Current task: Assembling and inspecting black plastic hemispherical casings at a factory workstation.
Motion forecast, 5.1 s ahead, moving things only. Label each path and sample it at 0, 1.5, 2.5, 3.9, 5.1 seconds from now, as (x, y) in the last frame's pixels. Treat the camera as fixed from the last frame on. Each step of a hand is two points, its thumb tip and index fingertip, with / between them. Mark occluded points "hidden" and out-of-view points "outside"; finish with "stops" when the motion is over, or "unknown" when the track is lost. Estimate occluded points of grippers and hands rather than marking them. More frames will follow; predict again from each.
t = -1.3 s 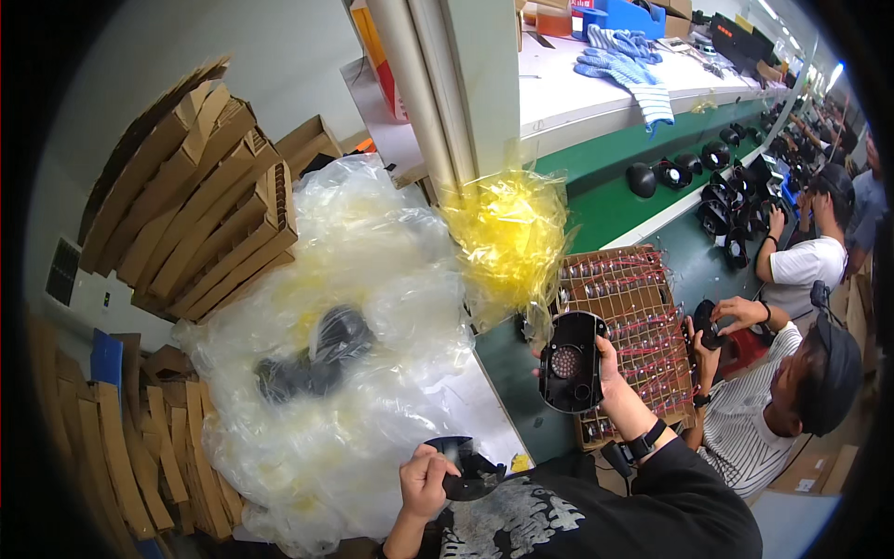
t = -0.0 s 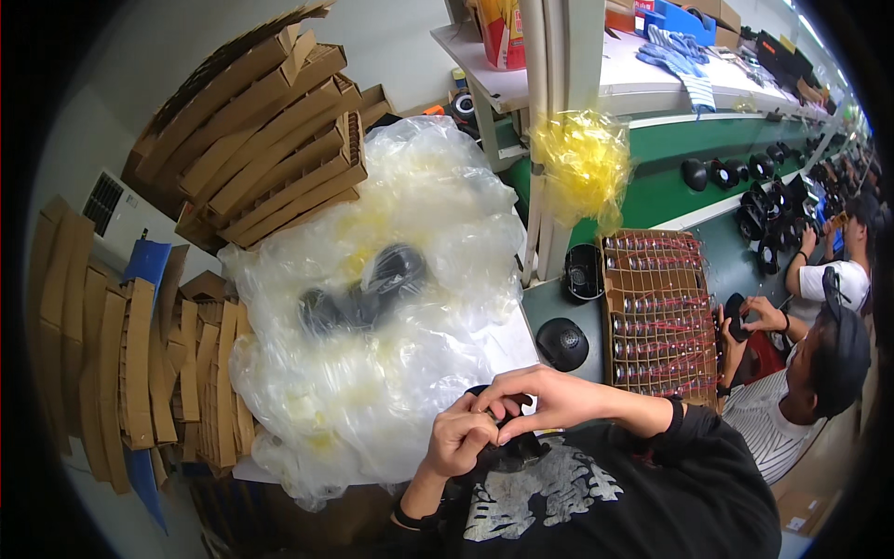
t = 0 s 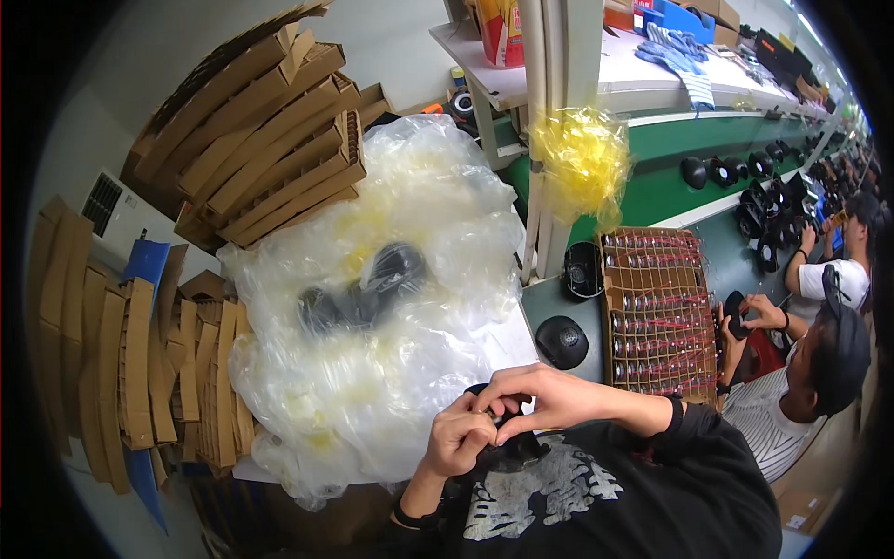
black hemispherical shell: (503, 422) (486, 414) (470, 374) (525, 447) (513, 438)
clear yellowish film strip: hidden hidden (602, 362) (653, 202) hidden
left hand: (488, 424)/(491, 437) (469, 427)/(474, 412) (495, 415)/(483, 406) (521, 488)/(522, 484) (506, 489)/(502, 472)
right hand: (503, 438)/(481, 411) (516, 409)/(517, 369) (601, 405)/(606, 359) (660, 219)/(665, 198) (550, 431)/(506, 400)

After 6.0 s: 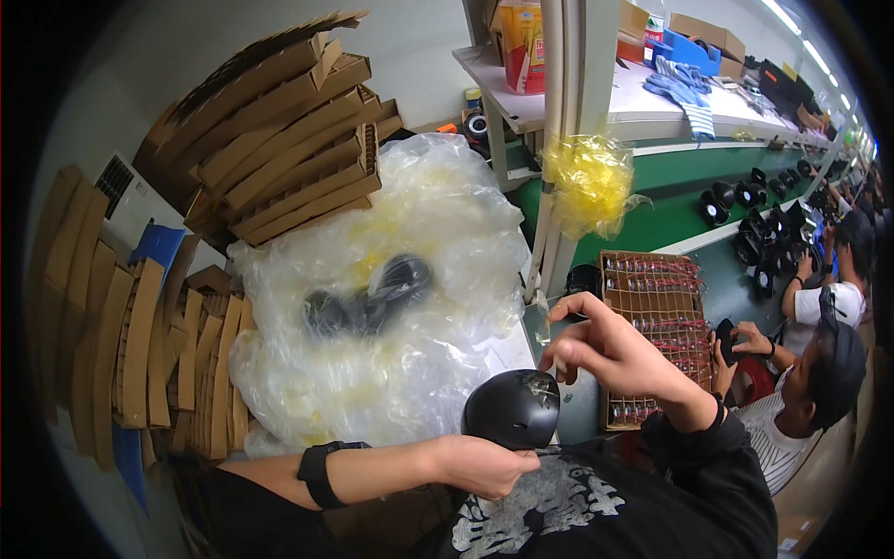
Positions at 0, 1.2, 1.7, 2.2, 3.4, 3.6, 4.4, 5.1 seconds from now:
black hemispherical shell: (513, 409) (473, 424) (477, 420) (495, 410) (628, 296) hidden hidden hidden
black hemispherical shell: (404, 279) (404, 279) (404, 279) (404, 279) (404, 279) (404, 279) (406, 288) (401, 427)
clear yellowish film strip: (542, 328) (667, 191) (617, 157) (603, 247) hidden hidden hidden hidden
left hand: (490, 465)/(480, 459) (469, 474)/(459, 470) (479, 470)/(469, 470) (499, 465)/(490, 464) (441, 394)/(439, 386) (411, 411)/(408, 407) (434, 311)/(407, 289) (398, 460)/(378, 444)
right hand: (559, 351)/(555, 324) (658, 203)/(665, 184) (612, 182)/(626, 151) (604, 272)/(602, 246) (658, 266)/(622, 269) (643, 250)/(626, 255) (614, 298)/(603, 302) (460, 437)/(475, 416)

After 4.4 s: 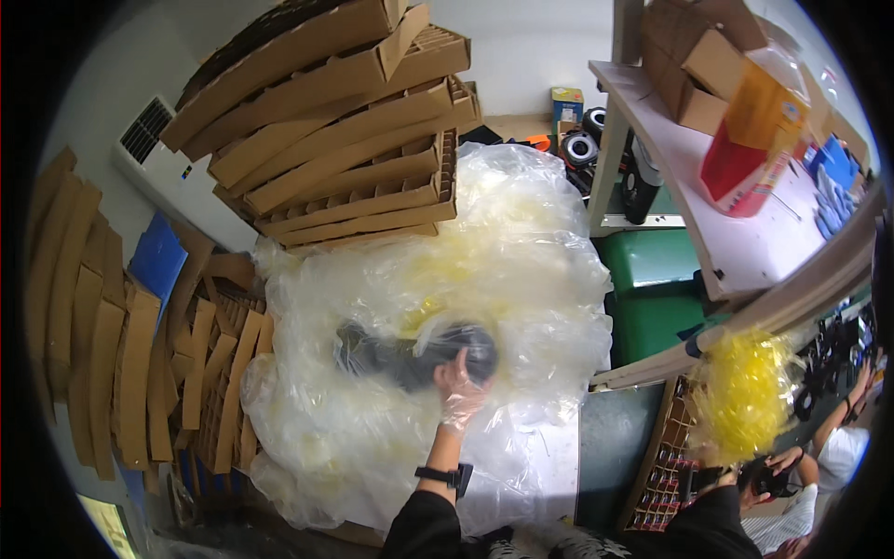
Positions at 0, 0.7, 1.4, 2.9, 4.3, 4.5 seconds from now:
black hemispherical shell: (465, 354) (436, 552) outside (510, 558) (690, 477) (688, 494)
left hand: (490, 379)/(464, 349) outside/(404, 542) outside outside/(462, 495) (602, 423)/(600, 419) (659, 511)/(666, 478)
right hand: (676, 398)/(664, 396) outside/(516, 547) outside (731, 417)/(736, 432) (701, 462)/(670, 460) (689, 470)/(656, 468)

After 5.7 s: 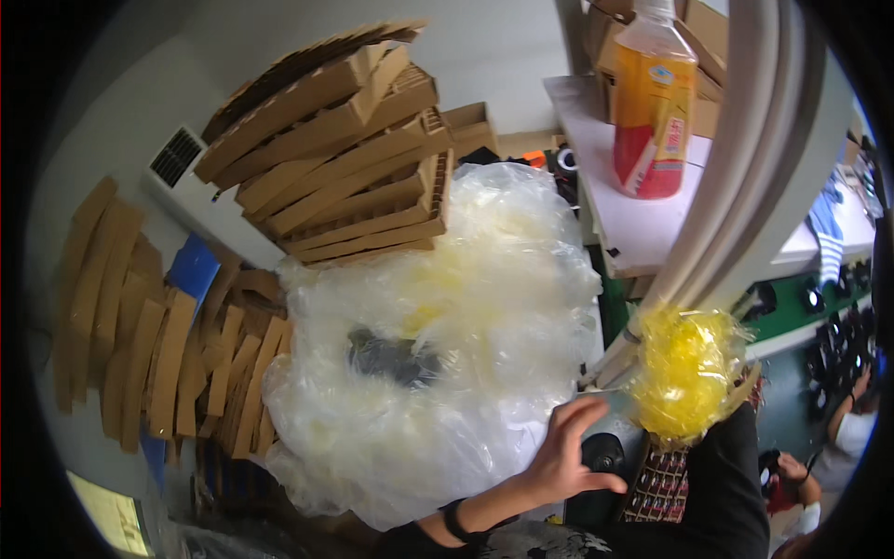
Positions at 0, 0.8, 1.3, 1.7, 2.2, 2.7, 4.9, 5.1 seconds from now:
black hemispherical shell: (413, 363) (413, 363) (423, 359) (418, 370) (428, 508) (475, 528) (499, 465) (487, 480)
left hand: (616, 474)/(591, 405) (418, 402)/(407, 383) (439, 373)/(421, 347) (440, 376)/(416, 359) (402, 516)/(398, 490) (469, 543)/(449, 491) (496, 460)/(479, 430) (460, 461)/(453, 432)
right hand: (711, 354)/(711, 353) (683, 469)/(699, 441) (693, 416)/(697, 426) (538, 499)/(549, 482) (472, 536)/(477, 484) (546, 517)/(549, 501) outside (673, 457)/(683, 465)

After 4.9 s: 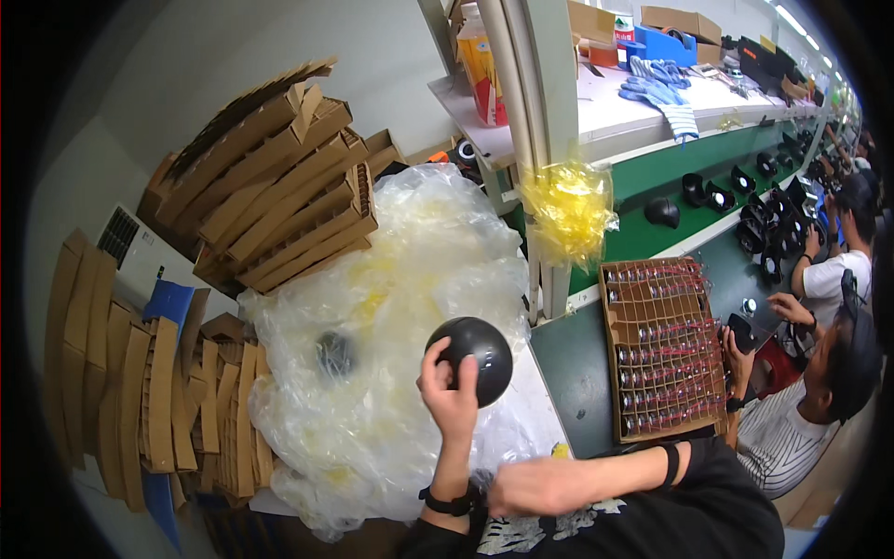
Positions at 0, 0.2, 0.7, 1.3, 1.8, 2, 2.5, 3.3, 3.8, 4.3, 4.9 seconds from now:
black hemispherical shell: (469, 361) (465, 375) (489, 402) (503, 401) (493, 400) (487, 403) (490, 401) (513, 459) (501, 456) (496, 459) (496, 450)
left hand: (468, 364)/(444, 345) (436, 373)/(423, 352) (450, 398)/(455, 371) (452, 418)/(443, 375) (451, 418)/(442, 383) (467, 439)/(438, 401) (462, 439)/(436, 397) (480, 413)/(503, 403) (488, 427)/(488, 405) (491, 429)/(487, 410) (489, 420)/(492, 406)
right hand: (514, 480)/(506, 477) (594, 274)/(605, 275) (603, 320)/(596, 312) (521, 449)/(526, 363) (534, 414)/(543, 378) (531, 416)/(545, 398) (537, 393)/(525, 375) (553, 466)/(492, 418) (533, 462)/(514, 447) (530, 458)/(522, 446) (513, 449)/(509, 437)

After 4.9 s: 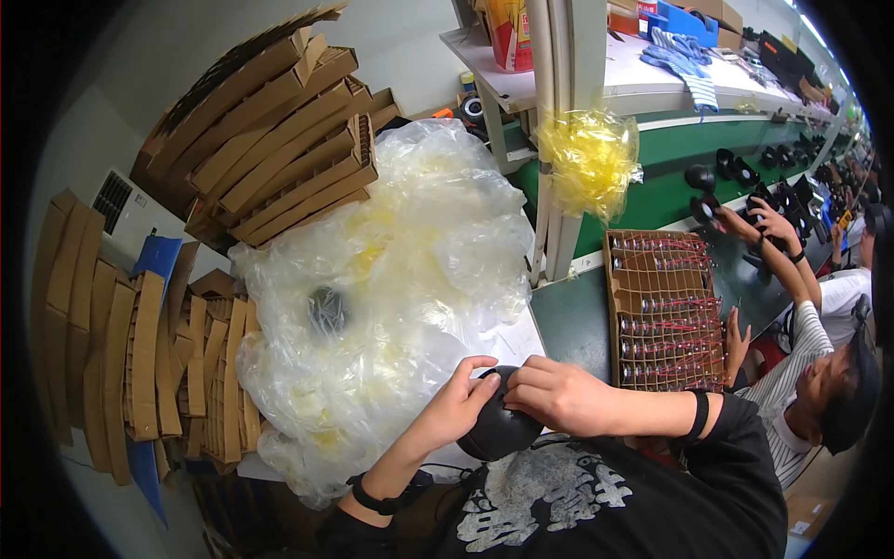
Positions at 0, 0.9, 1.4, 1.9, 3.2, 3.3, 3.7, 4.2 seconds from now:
black hemispherical shell: (500, 412) (510, 407) (517, 399) (526, 391) (463, 377) (437, 366) (431, 366) (402, 334)
black dome casing with grille: hidden hidden hidden hidden (555, 312) (562, 322) (580, 332) (580, 332)
left hand: (494, 379)/(496, 364) (474, 371)/(505, 342) (491, 366)/(527, 337) (486, 361)/(518, 340) (428, 350)/(446, 356) (421, 348)/(430, 356) (432, 344)/(434, 351) (384, 336)/(391, 319)
right hand: (520, 412)/(516, 397) (623, 294)/(612, 306) (616, 303)/(603, 318) (705, 221)/(697, 235) (568, 295)/(557, 296) (556, 321)/(578, 297) (516, 364)/(492, 325) (622, 230)/(635, 230)

